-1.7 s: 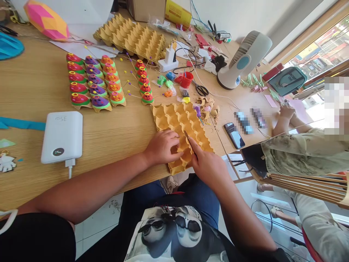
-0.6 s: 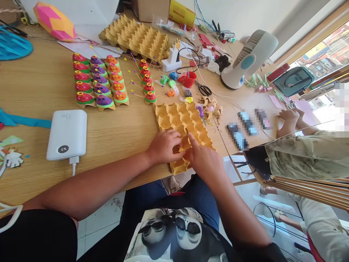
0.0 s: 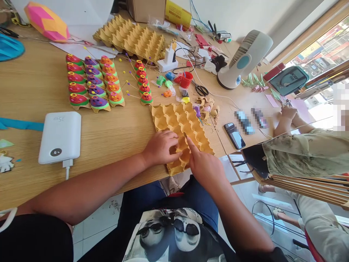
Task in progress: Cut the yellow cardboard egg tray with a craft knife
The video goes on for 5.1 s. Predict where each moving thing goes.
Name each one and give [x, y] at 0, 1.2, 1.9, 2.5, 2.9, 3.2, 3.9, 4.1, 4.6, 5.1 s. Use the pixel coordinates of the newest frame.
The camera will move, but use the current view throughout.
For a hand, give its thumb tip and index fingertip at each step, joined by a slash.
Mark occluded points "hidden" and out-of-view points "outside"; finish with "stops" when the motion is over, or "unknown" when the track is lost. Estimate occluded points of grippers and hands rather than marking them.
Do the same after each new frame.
right hand: [193, 154]/[190, 135] [193, 155]/[190, 137] [194, 159]/[191, 140] [197, 163]/[192, 145] [195, 156]/[192, 138] [195, 155]/[191, 137] [197, 146]/[188, 134] stops

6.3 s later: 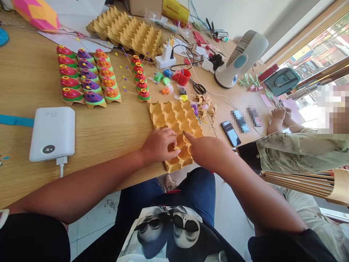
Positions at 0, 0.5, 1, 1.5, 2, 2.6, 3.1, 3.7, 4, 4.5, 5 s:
craft knife with red and black handle: [184, 134] [185, 136] [185, 138] [190, 140] [187, 140] [185, 137] [185, 136] [186, 139] stops
right hand: [196, 148]/[187, 133] [197, 151]/[188, 132] [195, 156]/[189, 136] [195, 153]/[192, 137] [193, 154]/[190, 138] [190, 152]/[188, 137] [191, 150]/[188, 136] [192, 152]/[189, 138] [193, 155]/[190, 139] stops

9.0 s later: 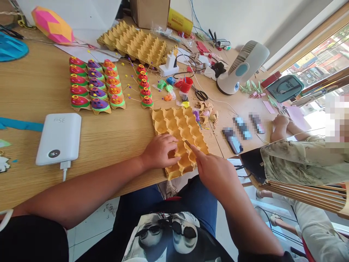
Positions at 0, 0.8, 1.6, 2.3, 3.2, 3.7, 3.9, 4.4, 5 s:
right hand: [200, 161]/[193, 143] [198, 159]/[192, 140] [196, 153]/[190, 140] [199, 157]/[191, 138] [196, 156]/[191, 140] [195, 156]/[191, 139] [193, 156]/[190, 140] [195, 159]/[190, 142] [196, 161]/[193, 145]

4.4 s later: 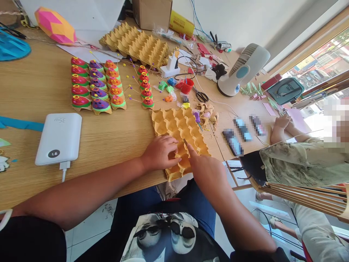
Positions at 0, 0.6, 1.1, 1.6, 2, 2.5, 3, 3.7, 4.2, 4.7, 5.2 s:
craft knife with red and black handle: [187, 145] [193, 151] [190, 149] [187, 145] [186, 145] [186, 145] [184, 141] [200, 157] [199, 171] [196, 168] [191, 153]
right hand: [195, 160]/[190, 143] [196, 162]/[193, 147] [195, 162]/[192, 147] [192, 160]/[189, 143] [192, 163]/[189, 144] [192, 163]/[189, 144] [188, 157]/[188, 137] [202, 170]/[203, 153] [203, 181]/[201, 163] [200, 179]/[196, 161] [196, 167]/[192, 150]

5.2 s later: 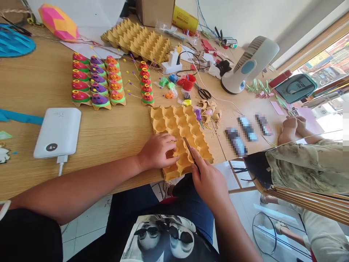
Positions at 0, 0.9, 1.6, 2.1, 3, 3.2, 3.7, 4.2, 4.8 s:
craft knife with red and black handle: [190, 151] [185, 141] [185, 140] [184, 140] [188, 146] [192, 148] [189, 145] [189, 146] [189, 149]
right hand: [195, 165]/[191, 148] [191, 160]/[188, 143] [193, 159]/[189, 141] [190, 158]/[187, 141] [199, 165]/[193, 146] [201, 162]/[195, 148] [197, 163]/[193, 145] [202, 167]/[193, 147] [201, 171]/[192, 150]

